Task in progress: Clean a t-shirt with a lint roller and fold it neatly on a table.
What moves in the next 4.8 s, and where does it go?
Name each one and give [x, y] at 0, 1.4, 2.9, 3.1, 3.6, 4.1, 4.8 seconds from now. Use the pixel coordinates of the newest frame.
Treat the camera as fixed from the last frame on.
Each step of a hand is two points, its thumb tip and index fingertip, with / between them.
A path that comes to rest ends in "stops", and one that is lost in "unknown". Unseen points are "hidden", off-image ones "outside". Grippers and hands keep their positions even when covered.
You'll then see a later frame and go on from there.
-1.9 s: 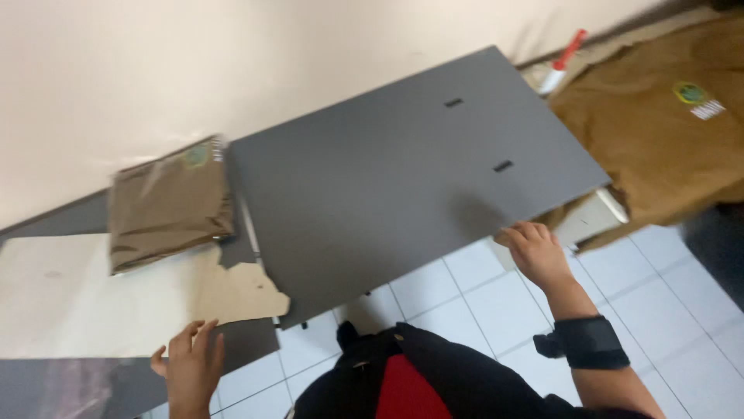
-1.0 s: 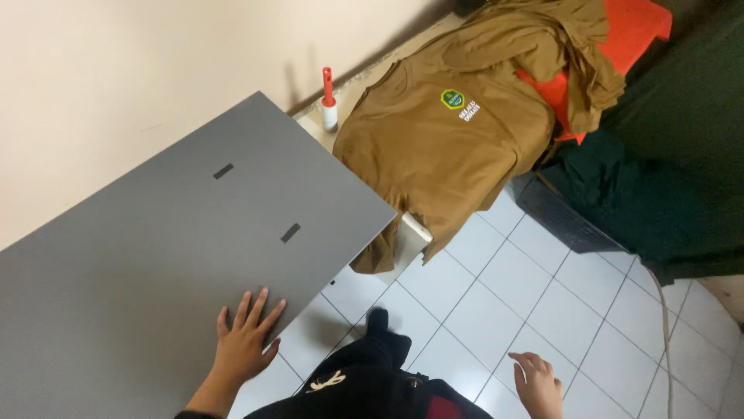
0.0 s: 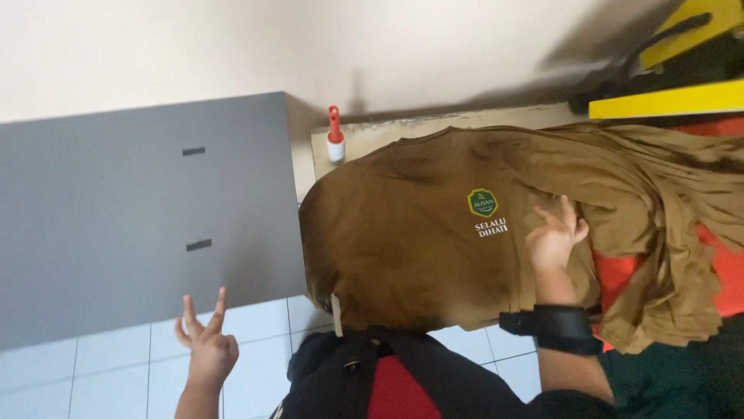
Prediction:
brown long-sleeved t-shirt: [439, 235] [446, 265] outside outside outside [169, 331] [151, 240]
left hand: [219, 340]/[224, 332] [363, 311]/[364, 266] outside outside outside outside [7, 155]/outside
right hand: [536, 226]/[538, 211] [547, 270]/[546, 273] [433, 279]/[411, 278] [376, 308]/[344, 308] unknown

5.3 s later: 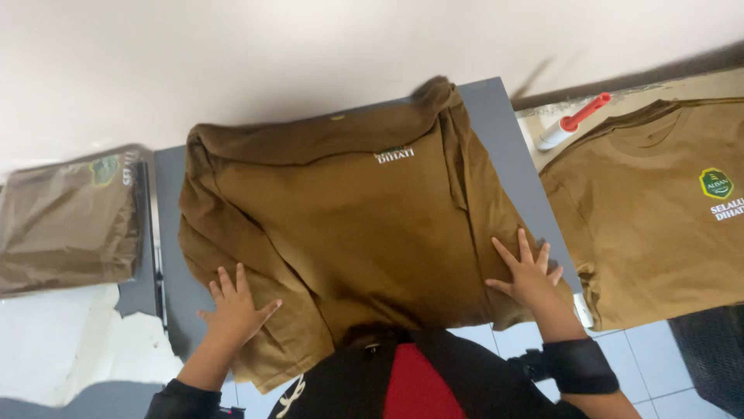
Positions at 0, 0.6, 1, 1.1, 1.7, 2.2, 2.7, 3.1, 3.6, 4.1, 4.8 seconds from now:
brown long-sleeved t-shirt: [363, 230] [363, 230] [361, 214] [362, 210] [359, 199] [361, 200] [361, 200] [361, 200] [361, 200] [417, 197] [403, 231]
lint roller with red handle: [570, 125] [570, 125] [570, 125] [570, 125] [570, 125] [570, 125] [570, 125] [608, 105] [587, 219] [617, 199] [481, 223]
left hand: [280, 304]/[239, 265] [246, 313]/[225, 315] [314, 357]/[297, 329] [312, 359]/[307, 329] outside [296, 326]/[263, 297] [325, 297]/[290, 268] [327, 302]/[291, 273] [329, 293]/[293, 266] [335, 286]/[300, 259] [334, 299]/[296, 270]
right hand: [487, 285]/[493, 242] [485, 270]/[491, 228] [484, 263]/[490, 222] [485, 261]/[492, 221] [487, 260]/[493, 221] [529, 251]/[530, 224] [640, 133]/[617, 108] [630, 101]/[628, 96] [577, 252]/[610, 243] [667, 211]/[670, 214] [499, 252]/[503, 232]

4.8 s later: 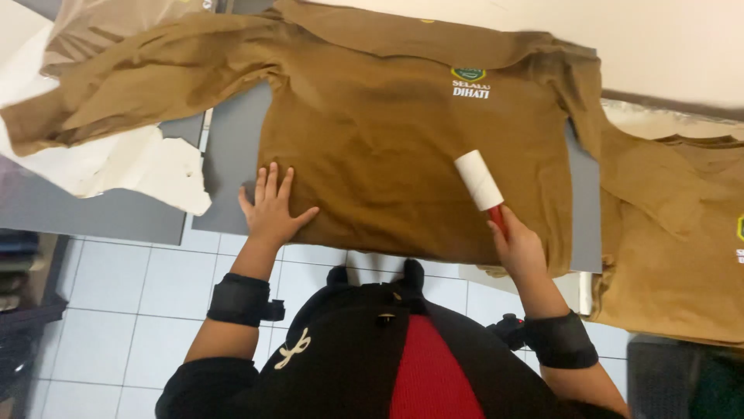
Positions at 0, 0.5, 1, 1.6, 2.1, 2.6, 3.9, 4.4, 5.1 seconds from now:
lint roller with red handle: [486, 194] [434, 206] [560, 192] [491, 198] [592, 218] [432, 186] [572, 173] [394, 191] [566, 154]
left hand: [316, 212]/[288, 169] [312, 215]/[289, 163] [311, 219]/[282, 162] [312, 217]/[283, 161] [301, 206]/[292, 182] [310, 205]/[294, 170] [305, 209]/[311, 134] stops
right hand: [495, 221]/[506, 204] [437, 235]/[445, 216] [538, 219]/[560, 211] [481, 230]/[498, 216] [563, 245]/[584, 241] [429, 216]/[440, 200] [550, 202]/[571, 192] [393, 221]/[398, 203] [547, 182]/[570, 172]

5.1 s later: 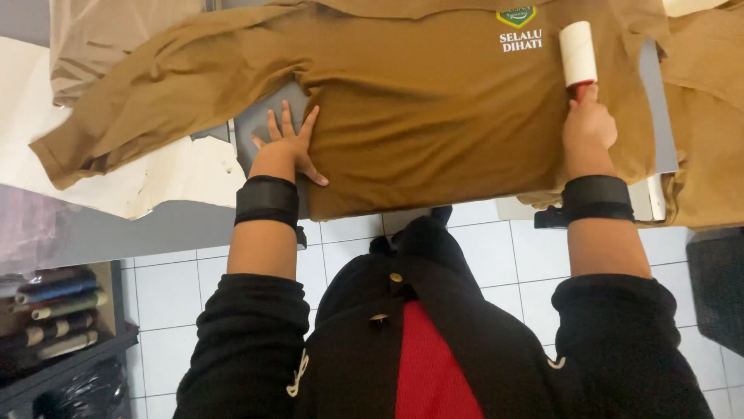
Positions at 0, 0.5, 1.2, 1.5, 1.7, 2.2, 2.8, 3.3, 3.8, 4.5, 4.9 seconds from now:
lint roller with red handle: [580, 70] [590, 50] [391, 139] [357, 114] [341, 96] [437, 139] [562, 42] [559, 131] [634, 145] [551, 45] [418, 6]
left hand: [325, 188]/[315, 107] [315, 201]/[310, 123] [350, 226]/[313, 171] [356, 225]/[317, 173] [358, 223]/[319, 169] [360, 218]/[324, 162] [376, 209]/[331, 153] [376, 208]/[336, 152] [372, 208]/[332, 154] [358, 92]/[347, 51] [365, 44]/outside
right hand: [572, 102]/[595, 84] [595, 81]/[616, 74] [406, 128]/[405, 116] [366, 100]/[370, 94] [350, 82]/[357, 76] [473, 132]/[454, 122] [580, 65]/[588, 54] [580, 162]/[590, 141] [630, 177]/[653, 160] [577, 75]/[588, 57] [443, 44]/[440, 19]

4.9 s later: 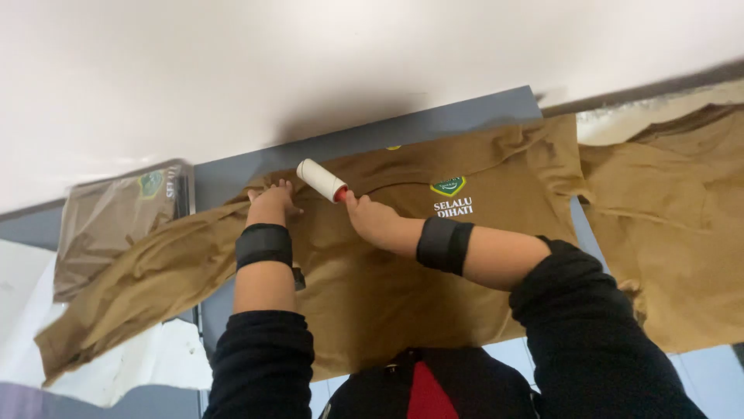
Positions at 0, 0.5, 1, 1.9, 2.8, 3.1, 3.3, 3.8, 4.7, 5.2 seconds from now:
brown long-sleeved t-shirt: [407, 250] [407, 250] [407, 250] [414, 242] [398, 216] [399, 203] stops
lint roller with red handle: [331, 187] [435, 140] [567, 146] [469, 137] [484, 104] [502, 179] [502, 223] [509, 183] [529, 217] [381, 254]
left hand: [302, 213]/[289, 179] [309, 188]/[298, 173] [299, 194]/[291, 193] [272, 193]/[266, 194] [292, 209]/[262, 170] [304, 284]/[299, 242] [309, 325]/[292, 265] [309, 328]/[292, 281] [312, 332]/[277, 277] [307, 320]/[278, 281]
right hand: [359, 211]/[354, 191] [445, 172]/[452, 160] [559, 168]/[580, 158] [504, 151]/[499, 141] [516, 115]/[510, 111] [534, 202]/[527, 193] [532, 254]/[523, 235] [517, 221]/[529, 211] [531, 252]/[542, 226] [408, 287]/[399, 262]

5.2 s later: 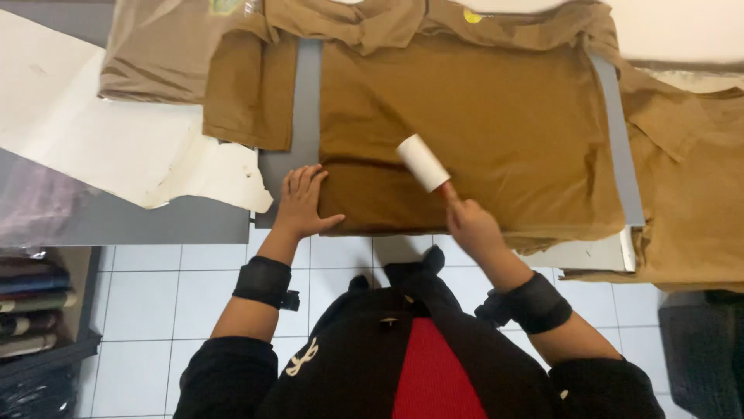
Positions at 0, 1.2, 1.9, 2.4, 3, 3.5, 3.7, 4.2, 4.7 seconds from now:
brown long-sleeved t-shirt: [459, 126] [459, 126] [459, 126] [467, 128] [476, 101] stops
lint roller with red handle: [432, 175] [485, 206] [649, 226] [605, 194] [631, 109] [469, 148] [383, 175] [503, 151] [550, 163]
left hand: [342, 217]/[322, 172] [335, 218]/[314, 175] [334, 223]/[318, 184] [339, 225]/[340, 219] [323, 153]/[316, 125] [342, 208]/[332, 172] [344, 204]/[328, 164] [339, 201]/[324, 161] [347, 180]/[322, 177]
right hand: [449, 212]/[449, 186] [503, 239]/[504, 214] [612, 244]/[637, 240] [589, 228]/[611, 217] [649, 142]/[659, 145] [489, 184]/[492, 175] [402, 206]/[408, 198] [497, 187]/[512, 184] [541, 202]/[558, 199]

